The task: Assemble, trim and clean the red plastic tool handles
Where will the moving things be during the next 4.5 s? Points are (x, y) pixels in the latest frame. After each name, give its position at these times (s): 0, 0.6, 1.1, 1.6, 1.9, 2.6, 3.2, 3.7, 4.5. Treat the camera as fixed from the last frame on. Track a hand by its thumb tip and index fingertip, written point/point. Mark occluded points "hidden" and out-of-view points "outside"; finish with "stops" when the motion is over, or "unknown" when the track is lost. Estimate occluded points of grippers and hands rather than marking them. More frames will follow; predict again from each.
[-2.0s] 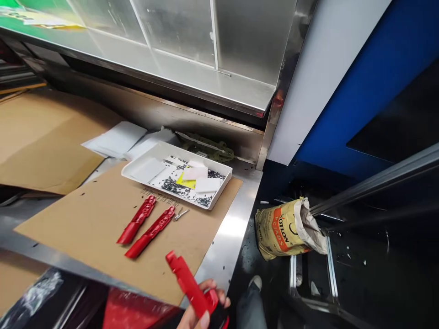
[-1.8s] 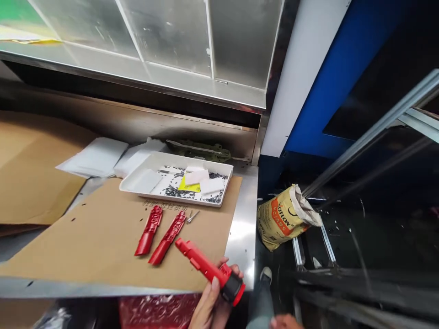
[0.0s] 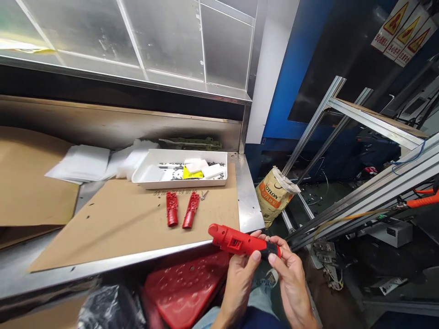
red tool handle with black band: (244, 244) (240, 254) (233, 249) (235, 253) (220, 263) (225, 272) (217, 283) (229, 264) (239, 272)
left hand: (257, 251)/(257, 234) (260, 258)/(260, 243) (244, 253)/(247, 238) (237, 253)/(243, 239) (233, 264)/(233, 246) (242, 275)/(241, 254) (248, 281)/(244, 263) (228, 265)/(236, 249) (244, 272)/(248, 260)
right hand: (270, 255)/(264, 248) (269, 259)/(263, 257) (271, 273)/(266, 268) (286, 274)/(281, 275) (270, 276)/(267, 272) (262, 277)/(258, 276) (264, 274)/(255, 268) (273, 278)/(273, 287) (277, 281)/(274, 296)

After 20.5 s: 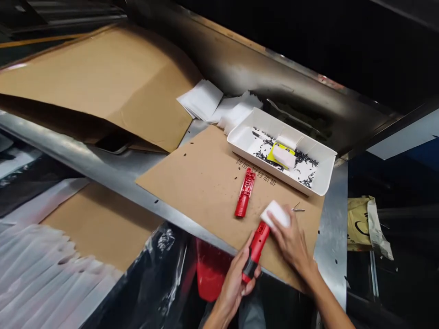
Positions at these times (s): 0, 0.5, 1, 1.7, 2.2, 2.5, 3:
white sponge block: (276, 216) (259, 252) (261, 255) (268, 216) (254, 242) (258, 238) (259, 253)
left hand: (248, 247)/(255, 240) (246, 241)/(258, 246) (243, 245)/(262, 253) (233, 241)/(254, 252) (240, 242)/(249, 256) (238, 244)/(249, 255) (237, 244)/(249, 257)
right hand: (272, 238)/(264, 222) (267, 250)/(255, 236) (269, 252)/(256, 237) (266, 240)/(255, 227) (261, 245)/(247, 235) (264, 247)/(250, 238) (268, 252)/(253, 243)

